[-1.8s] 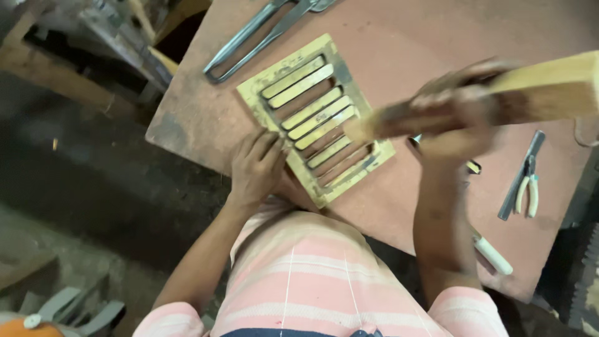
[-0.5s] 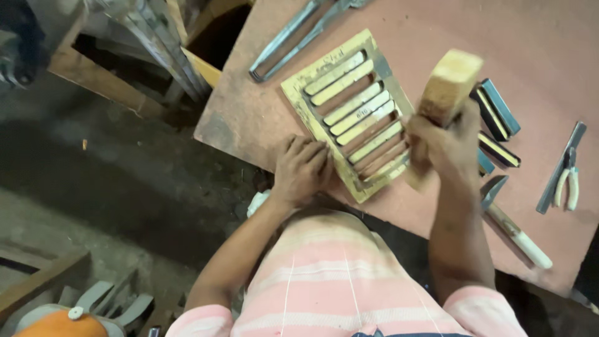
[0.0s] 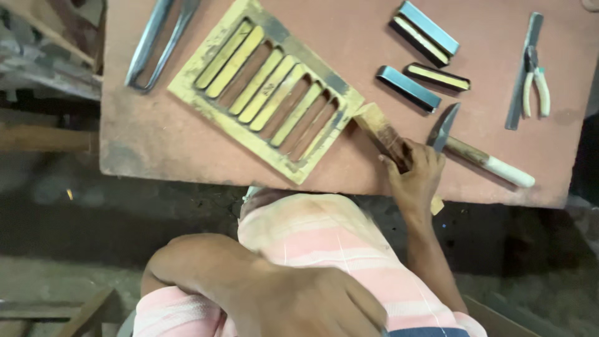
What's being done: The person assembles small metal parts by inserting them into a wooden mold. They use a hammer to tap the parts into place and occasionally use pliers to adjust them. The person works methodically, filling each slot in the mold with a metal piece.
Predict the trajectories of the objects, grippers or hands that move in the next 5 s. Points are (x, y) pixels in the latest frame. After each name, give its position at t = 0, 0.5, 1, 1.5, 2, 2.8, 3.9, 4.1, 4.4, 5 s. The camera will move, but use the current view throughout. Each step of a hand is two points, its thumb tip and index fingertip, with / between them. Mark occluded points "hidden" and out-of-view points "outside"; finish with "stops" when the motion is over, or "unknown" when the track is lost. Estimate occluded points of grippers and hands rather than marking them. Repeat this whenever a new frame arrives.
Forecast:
long wooden mallet block: (395, 152) (417, 136) (420, 148) (420, 148) (420, 148) (420, 148) (420, 148) (420, 148) (441, 136) (500, 102)
dark metal loop blade: (437, 81) (437, 81) (437, 93) (425, 141) (358, 160) (344, 167) (321, 137) (321, 136) (326, 133) (329, 132)
yellow wooden insert strip: (438, 77) (438, 77) (439, 90) (426, 143) (363, 162) (362, 181) (376, 159) stops
right hand: (383, 156)/(405, 139) (419, 136)/(431, 125) (457, 102)/(460, 89) (440, 142)/(441, 130) (362, 163)/(358, 155) (385, 160)/(360, 157) (362, 116)/(339, 111) (353, 114)/(331, 108) (367, 125)/(357, 95) (492, 127)/(473, 110)

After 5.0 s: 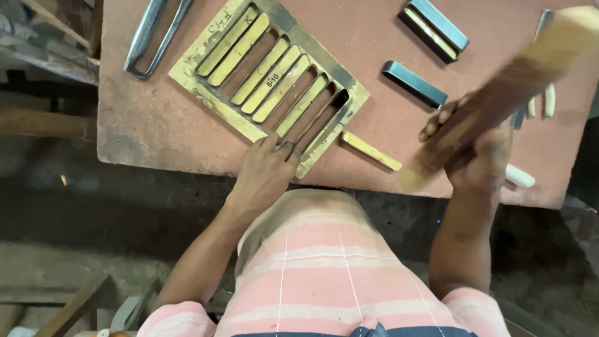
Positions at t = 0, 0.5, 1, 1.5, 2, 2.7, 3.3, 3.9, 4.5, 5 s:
long wooden mallet block: (496, 98) (463, 63) (478, 75) (495, 136) (490, 125) (523, 91) (509, 80) (456, 190) (301, 168) (392, 132)
yellow wooden insert strip: (372, 152) (372, 152) (372, 152) (385, 155) (332, 116) (330, 112) (326, 114) (303, 126) stops
left hand: (289, 169)/(293, 152) (287, 166)/(290, 151) (288, 167)/(292, 148) (359, 154)/(365, 135) (313, 143)/(307, 129) (303, 144)/(298, 126) (295, 142)/(292, 122) (275, 164)/(258, 146) (277, 166)/(276, 152) (277, 169)/(274, 160)
right hand: (486, 124)/(469, 106) (417, 59)/(429, 42) (423, 63)/(432, 54) (448, 124)/(459, 121) (435, 118)/(449, 115) (443, 87)/(456, 77) (385, 82)/(397, 68) (405, 163)/(405, 145) (300, 161)/(308, 143) (386, 129)/(406, 107)

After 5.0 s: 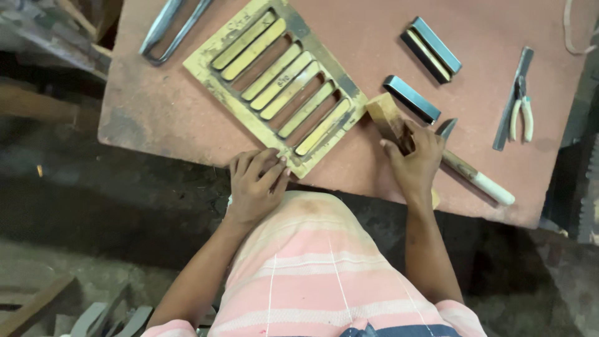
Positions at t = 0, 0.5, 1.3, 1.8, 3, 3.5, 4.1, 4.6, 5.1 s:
long wooden mallet block: (401, 140) (417, 150) (417, 150) (417, 150) (417, 150) (417, 150) (415, 136) (479, 90) (452, 61)
blue-gray metal loop blade: (412, 99) (408, 101) (337, 145) (312, 130) (308, 123) (309, 122) (316, 124) (321, 130) (322, 125)
yellow wooden insert strip: hidden (406, 102) (345, 152) (396, 130) (369, 147) stops
left hand: (286, 171)/(284, 162) (300, 168)/(296, 152) (335, 150)/(332, 145) (310, 131)/(309, 124) (279, 157)/(285, 146) (282, 161)/(292, 139) (281, 163)/(284, 146) (288, 166)/(288, 148) (290, 168)/(292, 151)
right hand: (387, 140)/(407, 121) (397, 112)/(405, 93) (351, 151)/(340, 137) (378, 141)/(378, 124) (336, 111)/(325, 103) (333, 111)/(321, 100) (407, 130)/(421, 116) (452, 92)/(455, 79) (424, 56)/(435, 47)

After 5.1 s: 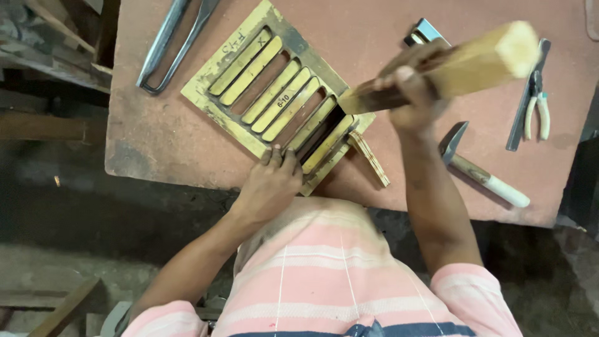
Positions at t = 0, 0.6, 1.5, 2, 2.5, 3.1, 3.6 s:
long wooden mallet block: (445, 75) (406, 131) stops
blue-gray metal loop blade: (320, 134) (318, 136) (292, 153) (292, 153) (292, 153) hidden hidden
yellow wooden insert strip: (370, 159) (361, 150) (331, 143) (317, 133) (310, 145) (313, 149) (310, 153)
left hand: (289, 178)/(291, 160) (285, 173)/(289, 160) (296, 177)/(277, 151) (286, 179)/(268, 143) (292, 180)/(279, 149) (295, 163)/(293, 150) (294, 164)/(296, 155)
right hand: (417, 68)/(429, 58) (365, 154)/(372, 139) (323, 156)/(309, 149) (315, 150)/(299, 144) (320, 148)/(304, 145) (317, 154)/(304, 148) (328, 157)/(306, 151)

